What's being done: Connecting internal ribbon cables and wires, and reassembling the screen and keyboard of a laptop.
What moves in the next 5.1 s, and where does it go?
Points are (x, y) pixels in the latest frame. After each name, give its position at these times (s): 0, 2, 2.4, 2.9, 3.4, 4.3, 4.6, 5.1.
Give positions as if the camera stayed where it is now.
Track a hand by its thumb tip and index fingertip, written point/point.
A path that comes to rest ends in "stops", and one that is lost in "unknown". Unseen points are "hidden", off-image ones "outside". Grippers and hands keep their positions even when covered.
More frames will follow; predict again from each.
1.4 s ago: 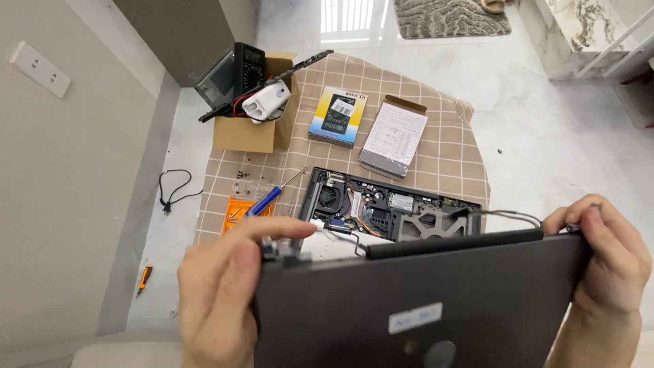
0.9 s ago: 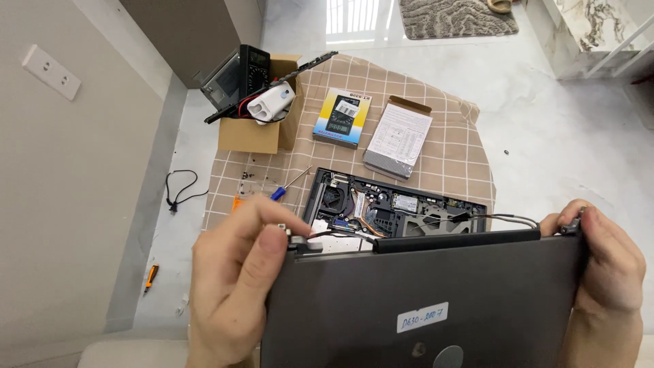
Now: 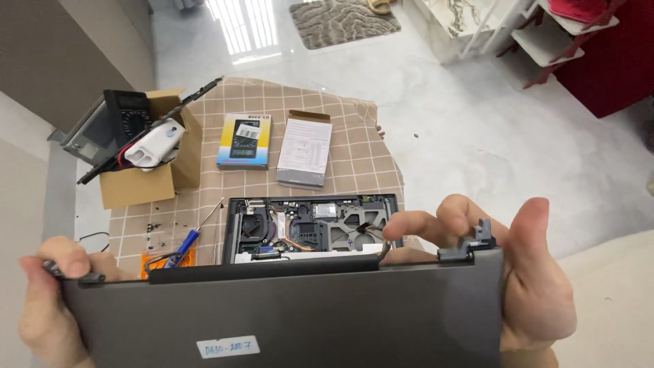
black Dell laptop screen assembly: (286, 322) (291, 351) (292, 327) (206, 295) (205, 253) (441, 83) (446, 92) (462, 87)
blue-handled screwdriver: (190, 238) (190, 238) hidden hidden hidden (178, 219) (192, 182) (348, 155)
left hand: (26, 260)/(78, 273) (65, 354)/(93, 333) (164, 196)/(188, 199) (82, 189)/(125, 184) outside (178, 229)/(172, 219) (219, 213)/(203, 178) (342, 160)/(354, 167)
right hand: (530, 199)/(459, 237) (560, 236)/(479, 276) (512, 222)/(392, 274) (348, 293)/(334, 277) (310, 236)/(295, 234) (460, 127)/(464, 124) (479, 126)/(481, 120) (487, 122)/(482, 132)

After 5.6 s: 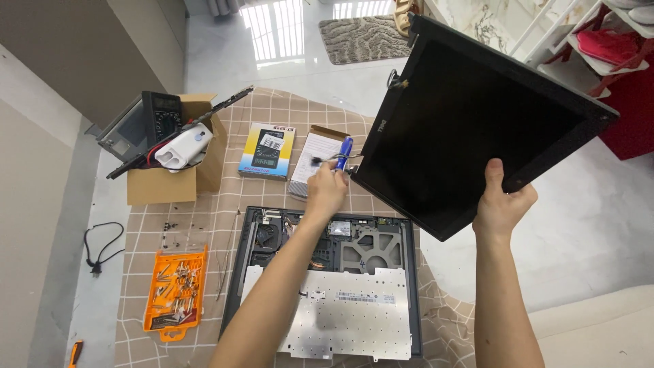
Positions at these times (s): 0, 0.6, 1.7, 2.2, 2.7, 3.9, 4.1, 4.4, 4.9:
black Dell laptop screen assembly: (470, 128) (480, 129) (504, 109) (506, 102) (508, 115) (476, 136) (476, 139) (476, 150) (478, 162)
blue-handled screwdriver: (341, 162) (330, 135) (300, 134) (322, 167) (283, 168) (209, 171) (195, 178) (110, 236) (95, 224)
left hand: (339, 174)/(340, 172) (332, 156)/(329, 151) (322, 164)/(327, 158) (318, 189)/(324, 198) (283, 188)/(293, 200) (321, 278)/(291, 234) (308, 265)/(275, 206) (259, 205)/(254, 188) (235, 211)/(241, 215)
right hand: (497, 159)/(497, 188) (505, 172)/(501, 191) (545, 167)/(541, 176) (536, 168)/(550, 164) (561, 162)/(561, 163) (552, 142)/(511, 121) (560, 156)/(518, 126) (573, 176)/(532, 138) (586, 195)/(544, 142)

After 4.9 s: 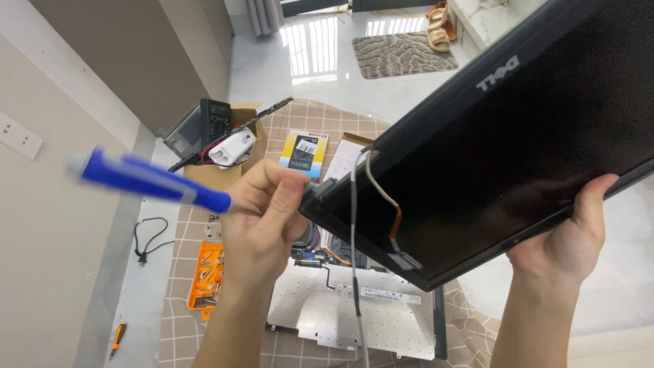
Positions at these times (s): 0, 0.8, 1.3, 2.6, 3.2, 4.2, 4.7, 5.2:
black Dell laptop screen assembly: (506, 148) (493, 155) (496, 159) (479, 118) (462, 113) (406, 103) (397, 105) (400, 103)
blue-handled screwdriver: (184, 192) (192, 287) (234, 298) (308, 180) (278, 149) (290, 160) (308, 153) (281, 126)
left hand: (297, 183)/(300, 189) (332, 260)/(304, 214) (335, 266)/(278, 239) (303, 206)/(311, 215) (279, 198)/(286, 192) (286, 173)/(287, 165) (306, 160)/(301, 165) (283, 139)/(285, 141)
right hand: (609, 183)/(569, 139) (574, 176)/(538, 158) (581, 182)/(543, 160) (547, 174)/(548, 167) (515, 172)/(517, 176) (448, 114)/(444, 127) (440, 121)/(439, 132) (441, 124)/(441, 135)

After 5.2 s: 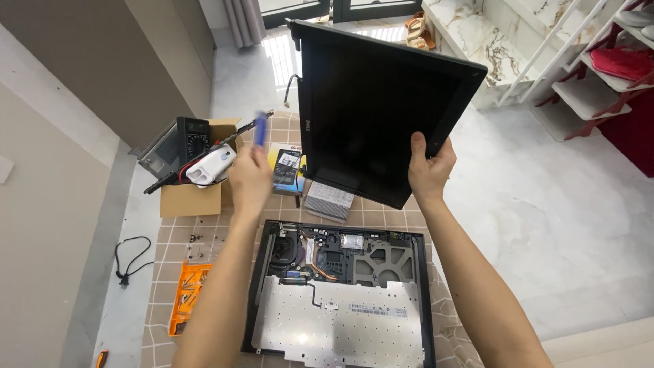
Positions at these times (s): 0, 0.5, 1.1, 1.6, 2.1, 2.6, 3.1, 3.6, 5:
black Dell laptop screen assembly: (376, 112) (376, 114) (375, 114) (370, 111) (365, 121) (363, 118) (356, 121) (357, 131) (378, 142)
blue-handled screwdriver: (260, 139) (247, 143) (266, 147) (269, 155) (275, 178) (284, 184) (280, 183) (281, 183) (272, 189)
left hand: (262, 153)/(265, 154) (271, 167)/(277, 168) (272, 158)/(277, 169) (270, 166)/(274, 176) (274, 188)/(277, 170) (276, 187)/(277, 180) (281, 193)/(282, 178) (286, 193)/(285, 174) (281, 198)/(280, 177)
right hand: (418, 132)/(419, 143) (415, 132)/(416, 141) (415, 133)/(415, 141) (412, 132)/(415, 139) (399, 127)/(414, 124) (402, 127)/(415, 125) (395, 127)/(410, 125) (415, 102)/(417, 105) (431, 135)/(437, 136)

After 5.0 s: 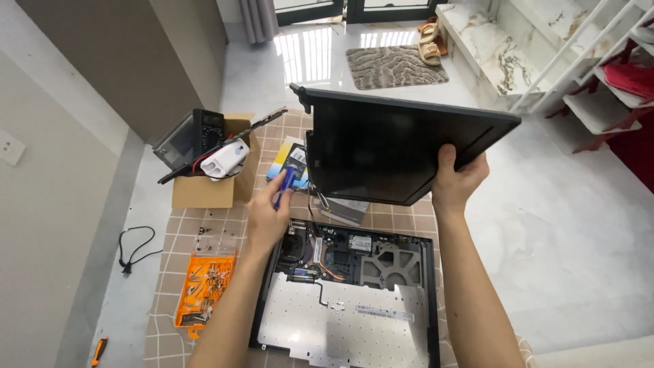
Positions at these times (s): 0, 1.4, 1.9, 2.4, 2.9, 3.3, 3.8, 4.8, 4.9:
black Dell laptop screen assembly: (393, 146) (449, 124) (490, 148) (458, 190) (456, 189) (457, 195) (501, 147) (478, 168) (471, 168)
blue-handled screwdriver: (284, 187) (273, 196) hidden hidden hidden hidden (273, 218) stops
left hand: (293, 196)/(292, 175) (271, 207)/(273, 194) (357, 225)/(333, 150) (287, 253)/(315, 150) (264, 203)/(278, 173) (236, 185)/(268, 180) (244, 179)/(246, 147) (274, 132)/(276, 113) (272, 133)/(274, 115)
right hand: (448, 142)/(452, 144) (524, 132)/(517, 127) (523, 168)/(481, 144) (535, 224)/(497, 201) (543, 227)/(510, 196) (562, 227)/(523, 193) (607, 201)/(610, 166) (586, 171)/(612, 163) (575, 169)/(611, 150)

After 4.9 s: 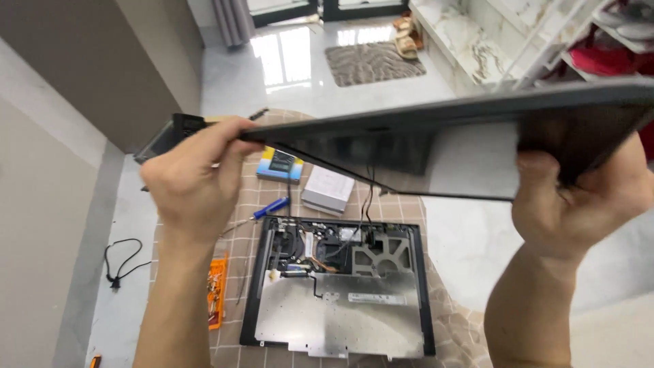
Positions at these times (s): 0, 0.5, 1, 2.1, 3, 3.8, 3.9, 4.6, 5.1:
black Dell laptop screen assembly: (439, 148) (467, 161) (365, 150) (357, 152) (362, 169) (345, 184) (340, 188) (347, 181) (350, 180)
left hand: (251, 130)/(251, 112) (324, 187)/(330, 158) (270, 152)/(254, 131) (260, 191)/(258, 144) (262, 221)/(256, 174) (262, 218)/(256, 195) (263, 219)/(256, 196) (265, 214)/(257, 183) (266, 211)/(261, 189)
right hand: (532, 142)/(562, 122) (414, 150)/(427, 139) (453, 228)/(453, 215) (440, 260)/(448, 175) (441, 232)/(441, 183) (427, 227)/(428, 190) (426, 225)/(426, 192) (422, 228)/(422, 197) (424, 229)/(422, 206)

